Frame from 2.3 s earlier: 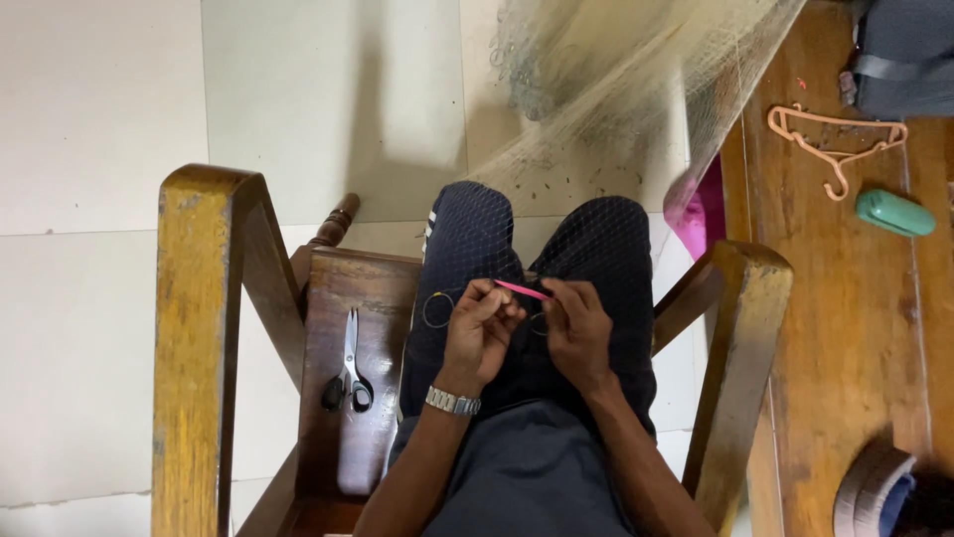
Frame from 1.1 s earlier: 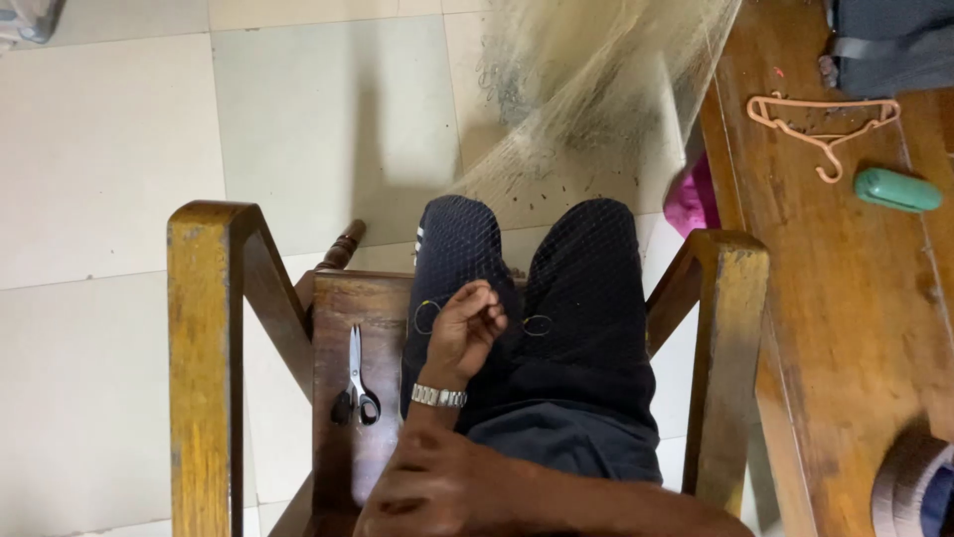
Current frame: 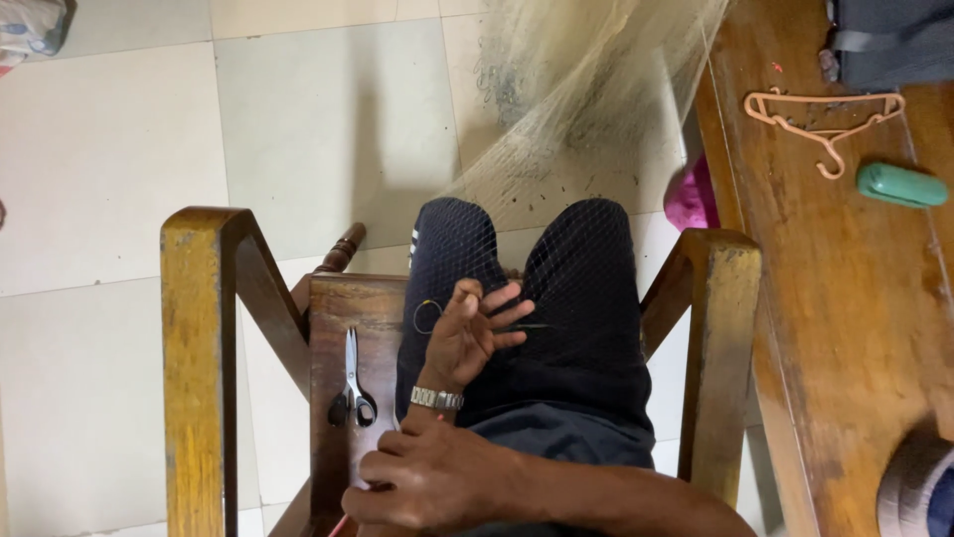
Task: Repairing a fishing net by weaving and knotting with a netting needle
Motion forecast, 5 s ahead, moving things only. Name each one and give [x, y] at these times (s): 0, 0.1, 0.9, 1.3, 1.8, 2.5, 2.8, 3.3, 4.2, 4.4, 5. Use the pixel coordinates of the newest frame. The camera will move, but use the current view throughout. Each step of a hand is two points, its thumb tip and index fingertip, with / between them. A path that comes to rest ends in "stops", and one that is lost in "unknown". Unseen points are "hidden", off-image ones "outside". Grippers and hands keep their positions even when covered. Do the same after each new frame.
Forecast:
pink netting needle: [343, 525] [343, 525] [555, 267] [530, 278] [516, 290] [464, 309] [427, 444] [407, 489] [402, 516] [414, 469] [472, 408]
translucent fishing net: [584, 104] [584, 103] [566, 99] [562, 102] [563, 103] [571, 98] [579, 82] [584, 80] [572, 93] stops
left hand: [475, 300]/[476, 295] [480, 307]/[483, 283] [490, 316]/[481, 292] [488, 317]/[479, 291] [489, 323]/[480, 287] [488, 322]/[479, 296] [492, 311]/[482, 297] [491, 311]/[480, 307] [474, 320]/[469, 310] [471, 314]/[464, 302] [484, 313]/[472, 308]
right hand: [343, 527]/[359, 496] [351, 525]/[356, 499] [572, 268]/[563, 266] [555, 270]/[539, 273] [537, 277]/[523, 282] [468, 306]/[451, 293] [443, 406]/[437, 405] [421, 465]/[415, 464] [415, 500]/[406, 499] [434, 456]/[425, 457] [476, 406]/[470, 405]

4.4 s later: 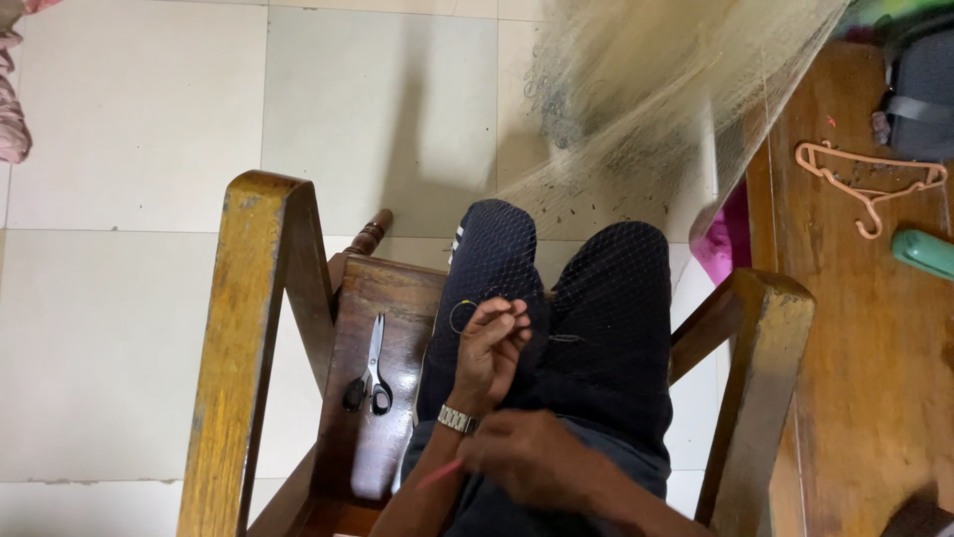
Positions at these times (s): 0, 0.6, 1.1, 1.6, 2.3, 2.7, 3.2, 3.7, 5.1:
pink netting needle: [452, 468] [516, 415] [489, 429] [488, 407] [464, 478] [457, 479] [409, 490] [364, 491] [561, 315]
translucent fishing net: [648, 116] [648, 118] [644, 119] [646, 115] [640, 118] [626, 110] [633, 112] [630, 118] [634, 122]
left hand: [512, 320]/[507, 307] [525, 320]/[514, 315] [508, 318]/[504, 306] [510, 300]/[501, 299] [519, 321]/[508, 313] [510, 323]/[506, 312] [530, 334]/[513, 312] [530, 329]/[515, 321] [536, 324]/[523, 312]
right hand: [473, 458]/[463, 458] [520, 414]/[513, 412] [496, 427]/[488, 422] [496, 409]/[490, 405] [473, 472]/[463, 472] [467, 474]/[457, 474] [418, 488]/[407, 481] [380, 479]/[366, 478] [582, 316]/[573, 313]

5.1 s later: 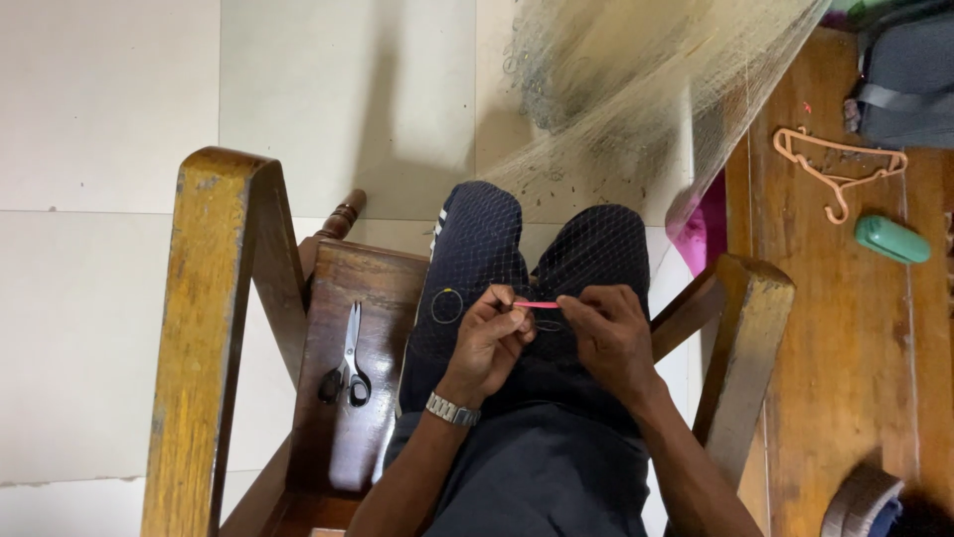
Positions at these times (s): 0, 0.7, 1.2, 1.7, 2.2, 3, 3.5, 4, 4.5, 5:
pink netting needle: [549, 304] [490, 299] [428, 352] [429, 496] [431, 502] [447, 511] [441, 504] [402, 534] [395, 474] [476, 320]
left hand: [523, 314]/[509, 301] [521, 312]/[512, 304] [520, 313]/[507, 304] [516, 337]/[500, 322] [525, 329]/[510, 309] [506, 328]/[502, 316] [507, 325]/[498, 311] [516, 336]/[501, 319] [524, 346]/[504, 324] [514, 318]/[506, 313]
right hand: [570, 306]/[561, 303] [497, 309]/[503, 298] [470, 350]/[453, 347] [444, 493]/[423, 487] [444, 493]/[433, 495] [457, 506]/[448, 503] [450, 498]/[440, 499] [415, 531]/[401, 527] [402, 480]/[390, 476] [495, 332]/[491, 323]

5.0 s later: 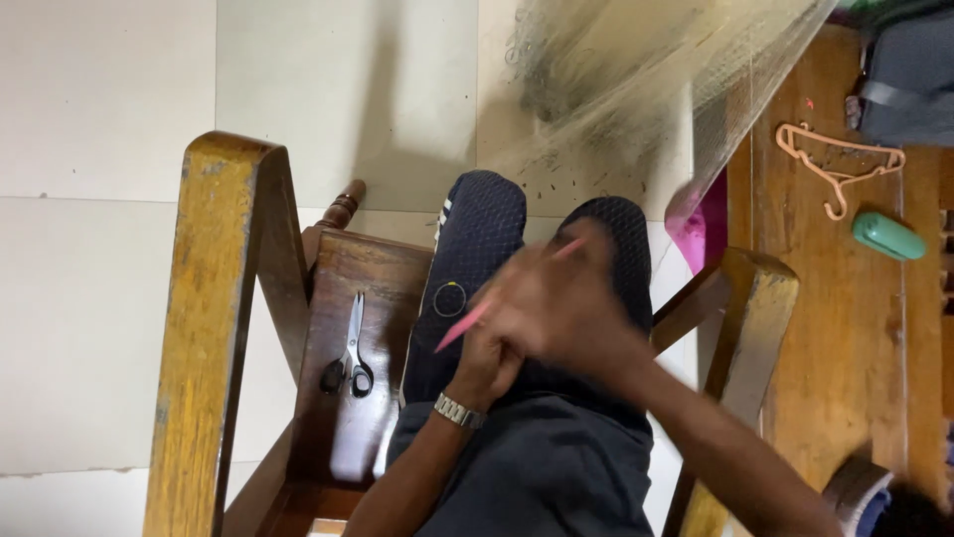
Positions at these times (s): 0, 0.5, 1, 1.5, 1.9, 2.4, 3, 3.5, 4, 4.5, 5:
pink netting needle: [484, 309] [585, 271] [554, 287] [516, 304] [502, 277] [509, 310] [531, 348] [511, 416] [471, 511] [513, 505] [522, 457]
translucent fishing net: [629, 92] [637, 94] [635, 98] [634, 96] [634, 100] [633, 95] [636, 98] [637, 101] [637, 101] [640, 106] [651, 106]
right hand: [504, 321]/[500, 312] [600, 268]/[581, 270] [579, 282]/[561, 279] [538, 303]/[523, 286] [523, 302]/[503, 273] [525, 301]/[512, 292] [521, 397]/[509, 392] [499, 460]/[477, 470] [472, 507]/[458, 493] [515, 516]/[487, 500] [527, 466]/[514, 479]

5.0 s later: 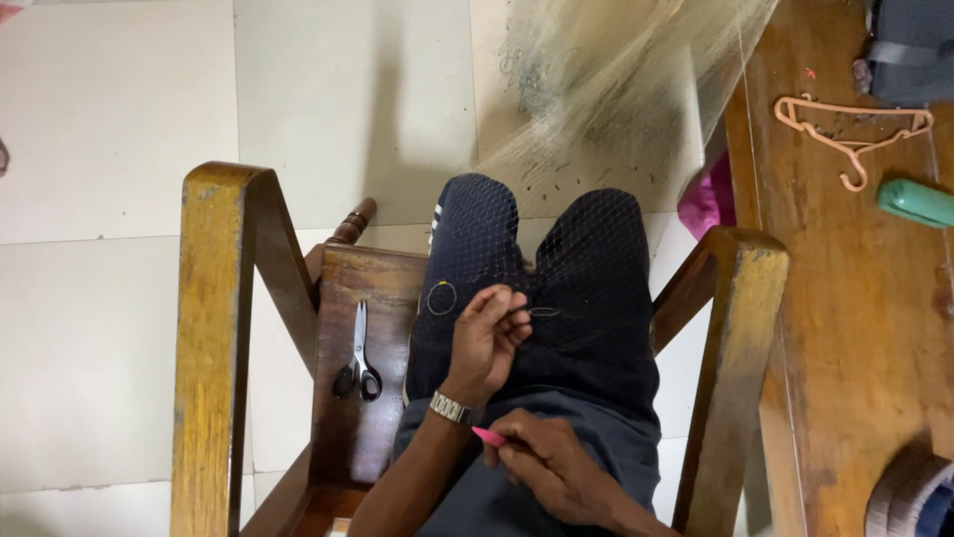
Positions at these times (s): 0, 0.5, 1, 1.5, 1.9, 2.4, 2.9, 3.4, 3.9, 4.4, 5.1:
pink netting needle: [495, 439] [410, 457] [306, 420] [541, 279] [535, 260] [460, 278] [426, 341] [523, 302] [551, 275] [586, 240] [533, 291]
translucent fishing net: [611, 92] [606, 79] [599, 55] [602, 50] [610, 46] [612, 44] [612, 47] [610, 44] [626, 61] [629, 67] [630, 95]
left hand: [507, 294]/[508, 289] [514, 318]/[498, 300] [497, 294]/[496, 296] [499, 275]/[499, 280] [496, 266]/[496, 278] [493, 266]/[494, 276] [507, 291]/[490, 288] [501, 277]/[480, 275] [499, 269]/[486, 261] [507, 281]/[495, 267] [516, 300]/[505, 293]
right hand: [499, 447]/[488, 459] [427, 456]/[403, 452] [360, 393]/[338, 395] [570, 278]/[548, 268] [553, 265]/[541, 248] [455, 293]/[439, 292] [366, 417]/[345, 417] [545, 302]/[528, 298] [573, 280]/[559, 277] [569, 237]/[569, 240] [545, 283]/[528, 284]

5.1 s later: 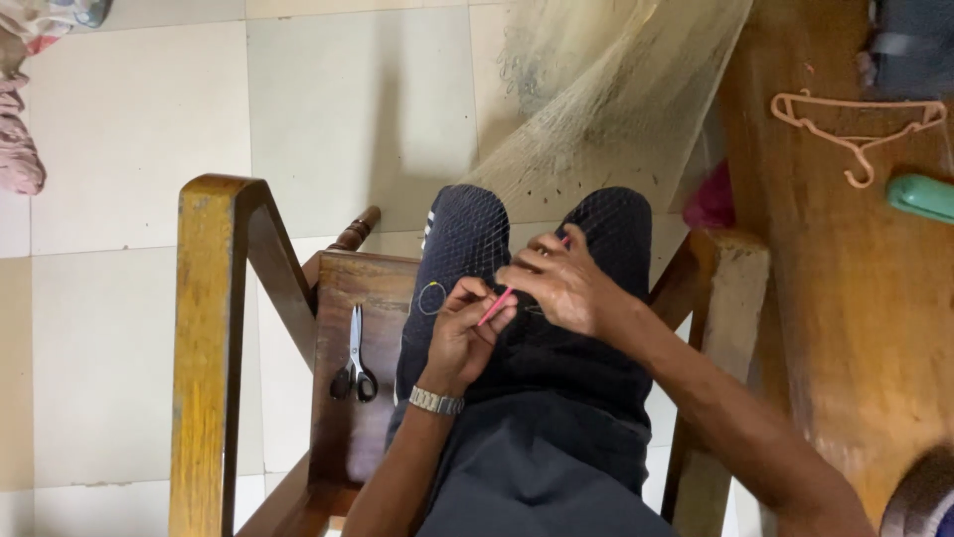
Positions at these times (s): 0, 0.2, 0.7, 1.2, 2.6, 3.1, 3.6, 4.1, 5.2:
pink netting needle: [510, 294] [503, 313] [519, 416] [498, 451] [330, 373] [514, 231] [548, 310] [489, 290] [563, 266]
translucent fishing net: [599, 101] [610, 93] [603, 103] [600, 105] [572, 99] [578, 103] [589, 99] [593, 91] [588, 98]
left hand: [495, 303]/[485, 296] [499, 301]/[489, 293] [502, 300]/[486, 297] [497, 319]/[485, 309] [498, 306]/[467, 301] [515, 309]/[484, 297] [516, 312]/[489, 297] [524, 313]/[502, 302] [520, 305]/[496, 294]
right hand: [521, 286]/[506, 287] [517, 302]/[505, 301] [528, 408]/[515, 411] [495, 452]/[489, 454] [369, 381]/[367, 376] [521, 236]/[512, 237] [564, 314]/[554, 308] [504, 300]/[501, 282] [558, 271]/[545, 279]

